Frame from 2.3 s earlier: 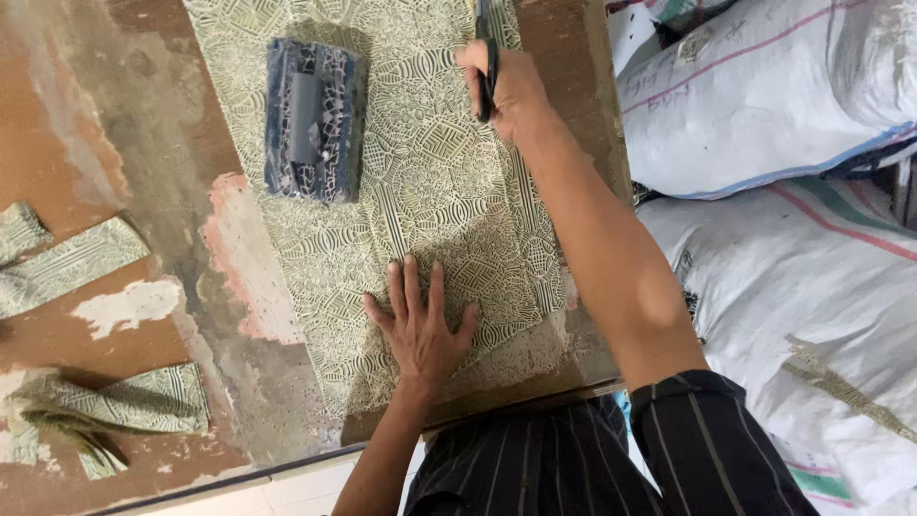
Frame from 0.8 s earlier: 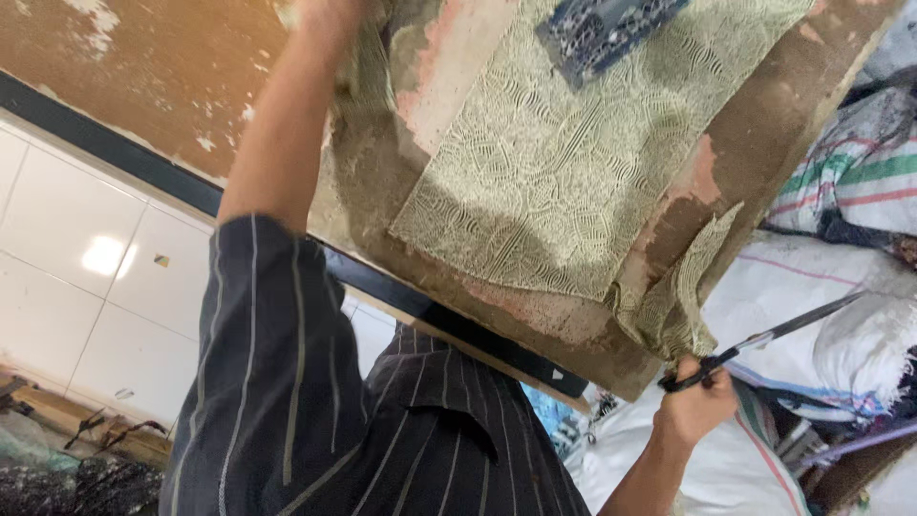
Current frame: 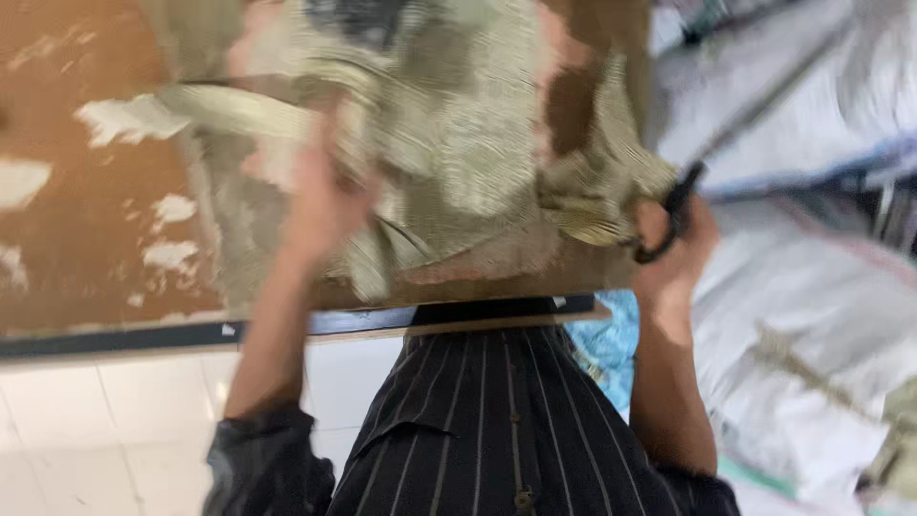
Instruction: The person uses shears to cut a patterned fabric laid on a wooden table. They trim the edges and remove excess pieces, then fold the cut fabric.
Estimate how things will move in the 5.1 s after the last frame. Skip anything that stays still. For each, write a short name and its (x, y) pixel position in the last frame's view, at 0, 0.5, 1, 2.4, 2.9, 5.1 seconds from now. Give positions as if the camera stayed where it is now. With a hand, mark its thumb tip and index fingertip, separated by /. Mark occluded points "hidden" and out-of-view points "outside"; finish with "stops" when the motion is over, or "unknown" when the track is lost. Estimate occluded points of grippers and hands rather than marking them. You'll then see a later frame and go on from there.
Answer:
black-handled shears: (702, 161) (781, 358) hidden hidden (787, 227) outside
bunch of patterned fabric scraps: (341, 158) (779, 397) outside outside hidden hidden
long patterned fabric edge trimming: (605, 172) (737, 378) outside outside hidden hidden
left hand: (377, 171)/(345, 109) (785, 390)/(818, 365) outside outside (625, 36)/(622, 3) outside
right hand: (643, 202)/(653, 212) (746, 367)/(742, 364) (609, 455)/(600, 452) (672, 368)/(669, 366) (767, 275)/(771, 269) outside

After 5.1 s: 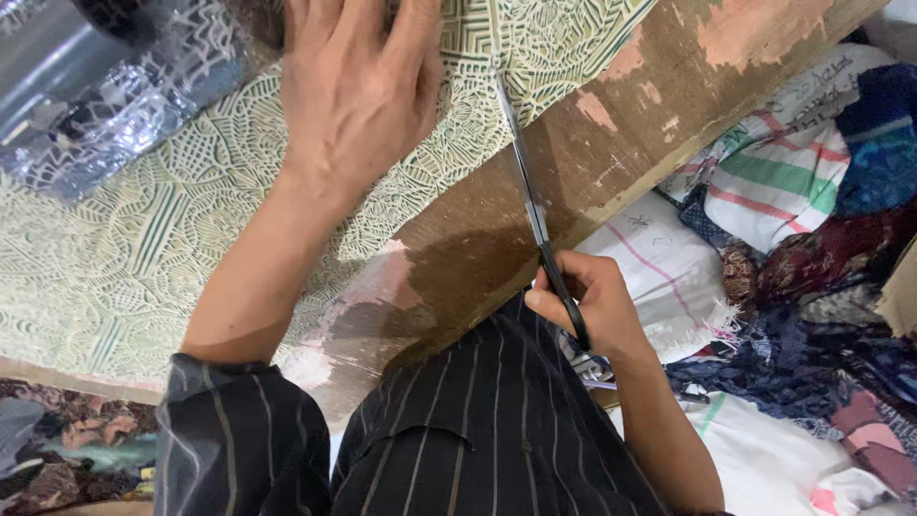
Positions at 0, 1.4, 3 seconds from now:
black-handled shears: (536, 218) (463, 191) (461, 155)
left hand: (400, 41)/outside (418, 21)/outside unknown
right hand: (533, 300)/(544, 298) (422, 262)/(426, 270) (419, 204)/(412, 209)

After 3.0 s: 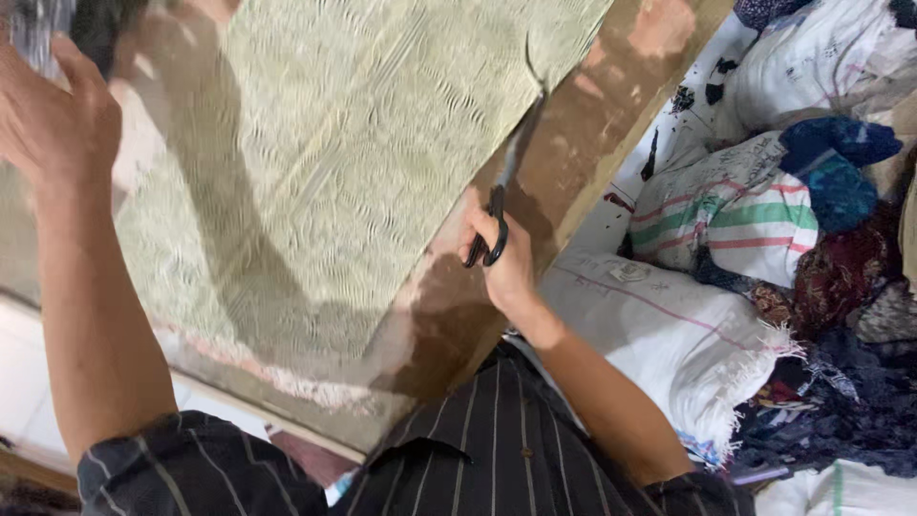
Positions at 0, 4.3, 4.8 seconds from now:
black-handled shears: (506, 175) (453, 111) (462, 85)
right hand: (479, 214)/(472, 227) (410, 128)/(403, 148) (422, 94)/(414, 115)

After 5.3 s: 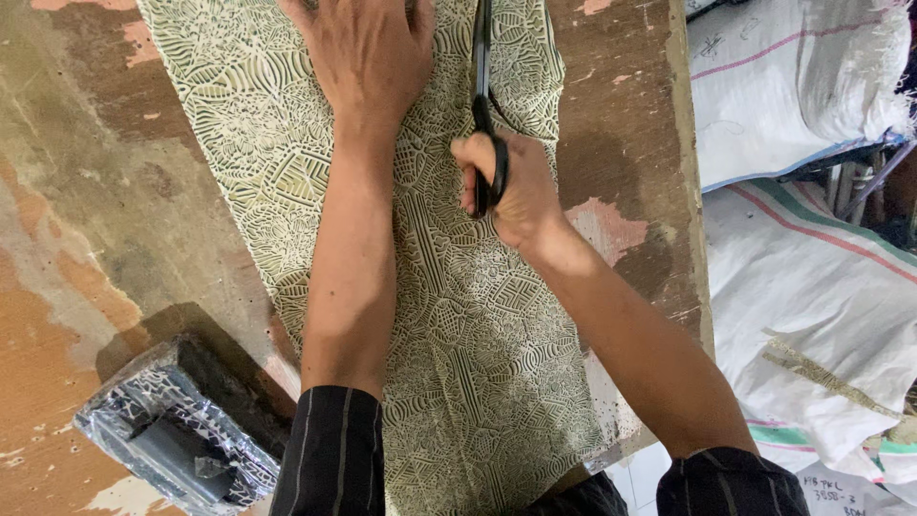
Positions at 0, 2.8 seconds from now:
plastic-wrapped fabric weight with handle: (183, 433) (186, 403)
left hand: outside/(395, 3) (247, 371)/(107, 387)
right hand: (463, 140)/(465, 159) (824, 332)/(819, 327)

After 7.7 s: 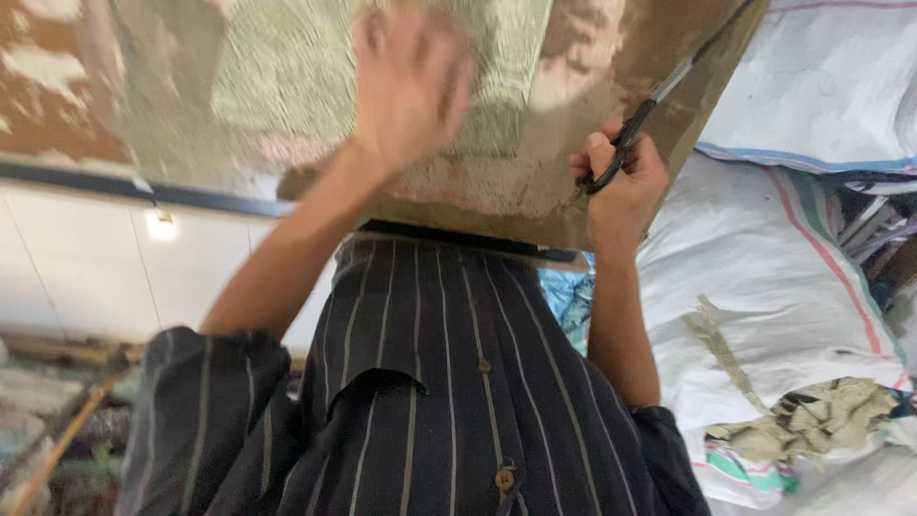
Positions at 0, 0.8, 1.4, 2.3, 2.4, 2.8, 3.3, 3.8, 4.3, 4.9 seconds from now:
black-handled shears: (662, 89) (618, 109) (626, 102) (584, 58) (586, 49) (562, 16) (535, 20) (533, 71) (503, 128) (481, 106)
left hand: (472, 65)/(466, 32) (492, 133)/(489, 116) (499, 132)/(495, 111) (453, 119)/(370, 100) (450, 122)/(368, 100) (441, 122)/(360, 101) (445, 121)/(360, 99) (423, 110)/(335, 82) (392, 131)/(334, 85) (392, 123)/(316, 76)
right hand: (601, 139)/(604, 138) (671, 167)/(674, 155) (676, 143)/(695, 131) (646, 93)/(656, 77) (651, 78)/(663, 59) (634, 32)/(650, 4) (609, 23)/(608, 11) (598, 108)/(615, 83) (533, 196)/(547, 186) (517, 176)/(529, 170)

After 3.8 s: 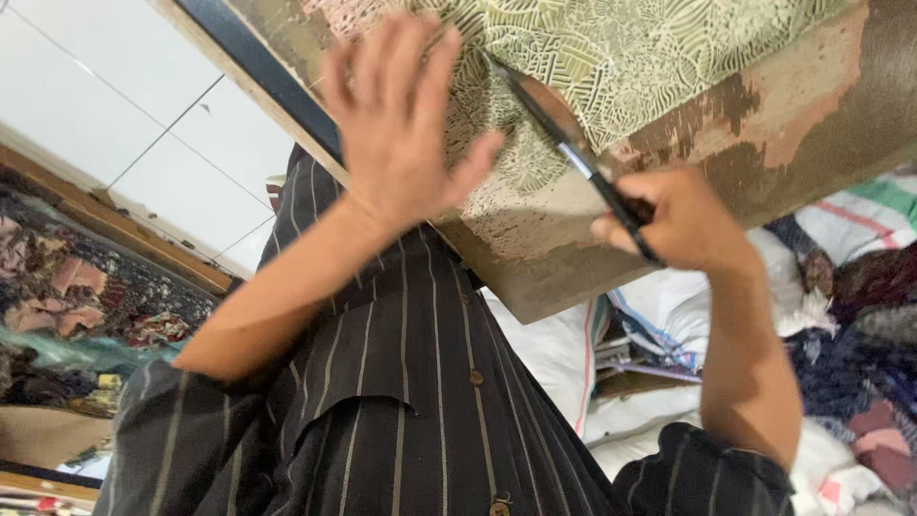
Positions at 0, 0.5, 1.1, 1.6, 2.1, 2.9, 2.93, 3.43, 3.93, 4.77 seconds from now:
black-handled shears: (576, 158) (515, 176) (520, 148) (520, 117) (520, 74) outside outside (492, 97) (449, 238) (409, 188)
patterned fabric end offcut: (502, 151) (502, 151) (502, 151) (502, 151) (502, 151) (502, 151) (502, 151) outside outside outside
left hand: (488, 121)/(441, 17) (432, 98)/outside (440, 94)/outside (442, 93)/outside (442, 92)/outside (458, 81)/outside (458, 82)/outside outside (429, 72)/(453, 52) unknown
right hand: (598, 234)/(621, 226) (498, 255)/(510, 251) (505, 235)/(516, 236) (506, 209)/(518, 210) (507, 173)/(518, 175) (498, 102)/(511, 112) (498, 94)/(511, 105) (461, 187)/(479, 180) (387, 282)/(398, 270) (343, 220)/(342, 228)

